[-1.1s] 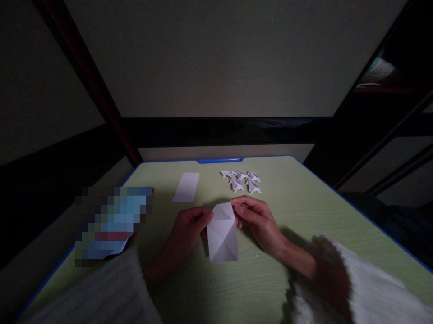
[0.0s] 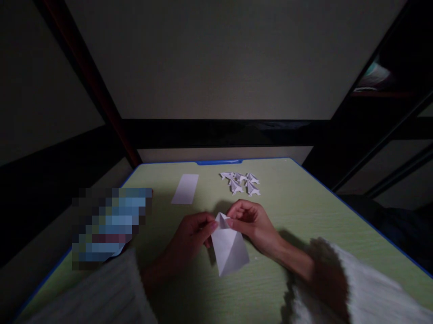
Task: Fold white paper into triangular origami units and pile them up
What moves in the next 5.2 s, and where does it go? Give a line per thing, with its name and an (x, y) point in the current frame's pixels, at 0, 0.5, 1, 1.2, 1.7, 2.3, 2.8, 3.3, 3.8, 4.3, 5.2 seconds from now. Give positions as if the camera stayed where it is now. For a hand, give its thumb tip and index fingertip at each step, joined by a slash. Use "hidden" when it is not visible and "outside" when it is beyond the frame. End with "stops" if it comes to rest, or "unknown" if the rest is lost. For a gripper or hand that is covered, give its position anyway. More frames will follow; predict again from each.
white folded origami paper: (228, 245) (227, 256) (226, 246) (225, 241) (223, 241) (226, 266) (226, 258) (222, 249) (227, 257) (222, 220) (220, 223)
left hand: (220, 224)/(217, 235) (223, 230)/(216, 239) (220, 224)/(219, 232) (221, 224)/(222, 231) (218, 221)/(214, 237) (223, 237)/(210, 251) (222, 228)/(203, 242) (219, 222)/(204, 239) (218, 228)/(209, 245) (208, 210)/(202, 226) (210, 216)/(211, 211)
right hand: (226, 225)/(230, 218) (221, 231)/(221, 230) (222, 220)/(227, 228) (225, 216)/(230, 223) (223, 219)/(227, 225) (221, 230)/(226, 243) (223, 222)/(237, 238) (226, 220)/(237, 236) (228, 220)/(237, 236) (226, 221)/(232, 212) (225, 217)/(222, 215)

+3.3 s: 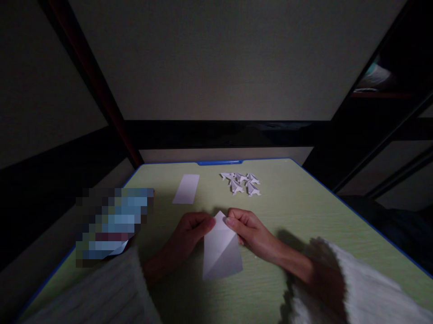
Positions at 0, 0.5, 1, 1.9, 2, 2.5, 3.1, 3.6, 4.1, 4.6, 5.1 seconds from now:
white folded origami paper: (222, 248) (227, 255) (222, 220) (220, 222) (221, 223) (225, 232) (226, 229) (225, 232) (225, 234) (225, 235) (224, 229)
left hand: (219, 221)/(204, 238) (218, 227)/(209, 244) (209, 210)/(203, 226) (210, 215)/(212, 211) (211, 216)/(213, 214) (214, 221)/(215, 224) (220, 224)/(218, 239) (217, 225)/(216, 240) (221, 218)/(221, 234) (224, 224)/(225, 234) (222, 224)/(224, 230)
right hand: (226, 220)/(237, 236) (228, 219)/(237, 235) (226, 221)/(232, 212) (225, 217)/(222, 215) (227, 216)/(225, 214) (231, 219)/(230, 219) (228, 221)/(226, 206) (221, 227)/(223, 220) (221, 224)/(227, 220) (220, 227)/(226, 224) (226, 228)/(224, 219)

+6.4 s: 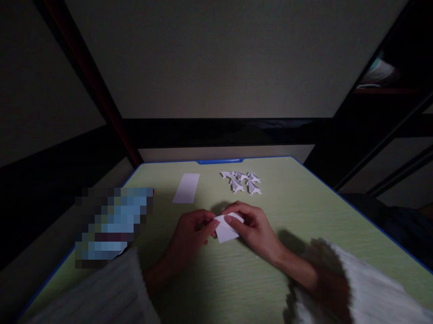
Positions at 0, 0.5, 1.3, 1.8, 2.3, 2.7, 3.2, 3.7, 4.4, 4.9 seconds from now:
white folded origami paper: (228, 228) (223, 232) (225, 236) (221, 232) (222, 233) (223, 233) (222, 229) (222, 232) (217, 220) (228, 235)
left hand: (219, 222)/(219, 225) (219, 222)/(222, 231) (223, 226)/(224, 235) (215, 222)/(217, 232) (215, 223)/(217, 234) (215, 223)/(215, 237) (213, 220)/(213, 232) (220, 224)/(215, 242) (213, 215)/(212, 227) (224, 232)/(222, 249)
right hand: (225, 217)/(223, 216) (223, 218)/(226, 223) (222, 223)/(226, 228) (220, 224)/(228, 227) (225, 224)/(231, 230) (219, 230)/(227, 231) (223, 218)/(229, 230) (223, 215)/(233, 228) (228, 215)/(229, 215) (233, 224)/(241, 233)

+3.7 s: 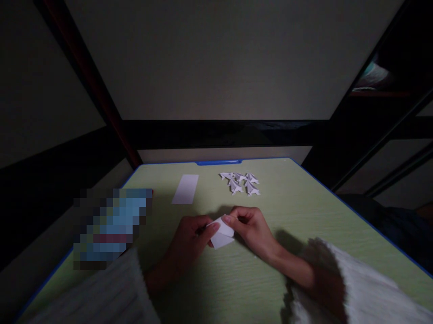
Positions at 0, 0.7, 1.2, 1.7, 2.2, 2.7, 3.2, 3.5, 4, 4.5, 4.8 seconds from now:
white folded origami paper: (221, 232) (216, 221) (227, 236) (224, 236) (223, 238) (225, 242) (217, 231) (219, 234) (224, 243) (219, 224) (214, 225)
left hand: (219, 225)/(214, 243) (212, 216)/(211, 228) (223, 232)/(221, 249) (223, 231)/(218, 244) (223, 232)/(216, 240) (227, 235)/(219, 247) (222, 226)/(216, 238) (224, 226)/(216, 241) (225, 233)/(216, 249) (219, 223)/(218, 229) (216, 219)/(215, 227)
right hand: (222, 216)/(232, 229) (227, 216)/(228, 215) (232, 225)/(240, 234) (226, 224)/(228, 219) (226, 222)/(229, 234) (227, 226)/(234, 240) (219, 226)/(225, 234) (223, 229)/(230, 238) (223, 230)/(230, 240) (218, 229)/(227, 235) (222, 225)/(222, 215)

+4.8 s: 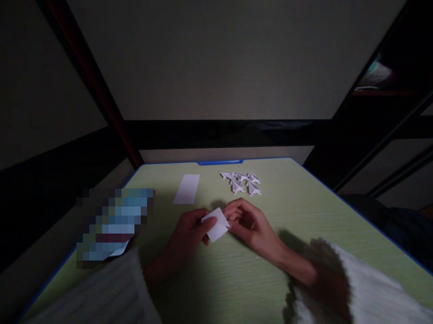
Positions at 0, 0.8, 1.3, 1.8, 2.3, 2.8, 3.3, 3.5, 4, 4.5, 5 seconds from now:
white folded origami paper: (216, 225) (219, 230) (221, 234) (220, 233) (216, 233) (216, 235) (219, 244) (219, 240) (225, 231) (223, 228) (225, 226)
left hand: (218, 218)/(217, 227) (221, 226)/(221, 236) (223, 230)/(223, 238) (225, 227)/(221, 241) (221, 224)/(217, 237) (223, 228)/(217, 241) (226, 237)/(219, 248) (224, 232)/(220, 243) (225, 229)/(222, 237) (224, 227)/(222, 237) (225, 231)/(224, 238)
right hand: (224, 225)/(224, 215) (223, 221)/(228, 225) (222, 222)/(228, 226) (222, 219)/(228, 226) (222, 223)/(227, 230) (223, 227)/(229, 235) (223, 229)/(231, 243) (222, 226)/(230, 238) (227, 218)/(234, 228) (225, 221)/(227, 233) (228, 214)/(230, 228)

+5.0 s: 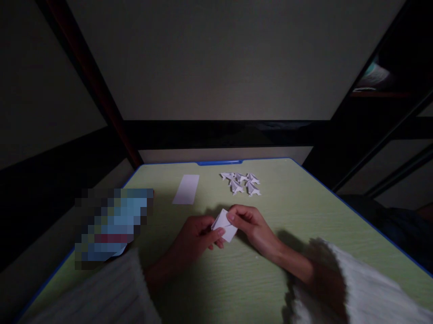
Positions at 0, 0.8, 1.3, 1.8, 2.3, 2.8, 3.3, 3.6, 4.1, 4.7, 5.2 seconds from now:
white folded origami paper: (225, 226) (227, 231) (224, 226) (224, 227) (223, 230) (226, 231) (226, 232) (226, 237) stops
left hand: (225, 231)/(224, 238) (221, 229)/(223, 231) (218, 221)/(215, 224) (217, 220)/(212, 222) (216, 221)/(211, 224) (219, 223)/(213, 226) (222, 225)/(215, 236) (223, 229)/(216, 239) (225, 232)/(220, 242) (223, 229)/(222, 240) (224, 232)/(225, 238)
right hand: (228, 215)/(230, 228) (224, 219)/(229, 230) (225, 224)/(225, 232) (222, 223)/(226, 236) (223, 225)/(225, 239) (221, 229)/(225, 239) (220, 231)/(223, 241) (223, 227)/(226, 225) (222, 225)/(223, 230) (223, 225)/(224, 228) (221, 225)/(222, 226)

